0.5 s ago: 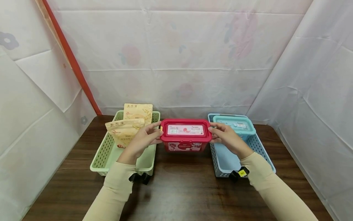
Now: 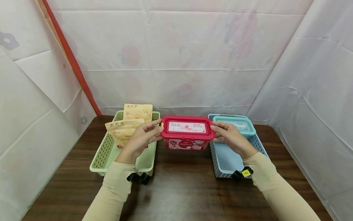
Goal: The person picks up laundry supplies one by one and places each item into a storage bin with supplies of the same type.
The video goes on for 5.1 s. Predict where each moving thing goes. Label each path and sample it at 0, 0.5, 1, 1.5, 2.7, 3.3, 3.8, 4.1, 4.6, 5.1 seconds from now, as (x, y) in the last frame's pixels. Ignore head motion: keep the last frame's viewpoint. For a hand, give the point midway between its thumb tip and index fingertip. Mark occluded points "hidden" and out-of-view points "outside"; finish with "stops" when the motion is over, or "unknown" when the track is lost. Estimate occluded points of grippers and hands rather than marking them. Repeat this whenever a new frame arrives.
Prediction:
red plastic laundry pod box: (187, 133) (189, 131) (195, 132) (208, 132) (237, 136) (244, 138) (244, 142) (244, 144) (242, 147) (241, 148)
left hand: (157, 124) (159, 124) (165, 124) (178, 125) (209, 129) (215, 133) (216, 137) (217, 140) (217, 142) (216, 143)
right hand: (206, 124) (209, 124) (214, 125) (227, 125) (258, 130) (265, 133) (266, 136) (262, 138) (261, 142) (260, 143)

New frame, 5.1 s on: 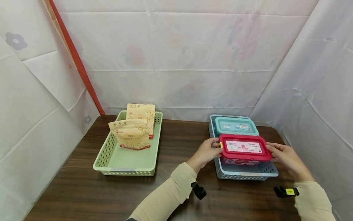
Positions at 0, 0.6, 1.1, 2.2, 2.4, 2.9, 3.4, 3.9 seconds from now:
left hand: (218, 144) (218, 145) (218, 145) (218, 145) (217, 145) (217, 145) (216, 144) (211, 139)
right hand: (262, 145) (262, 146) (261, 147) (261, 147) (261, 147) (262, 145) (263, 144) (260, 138)

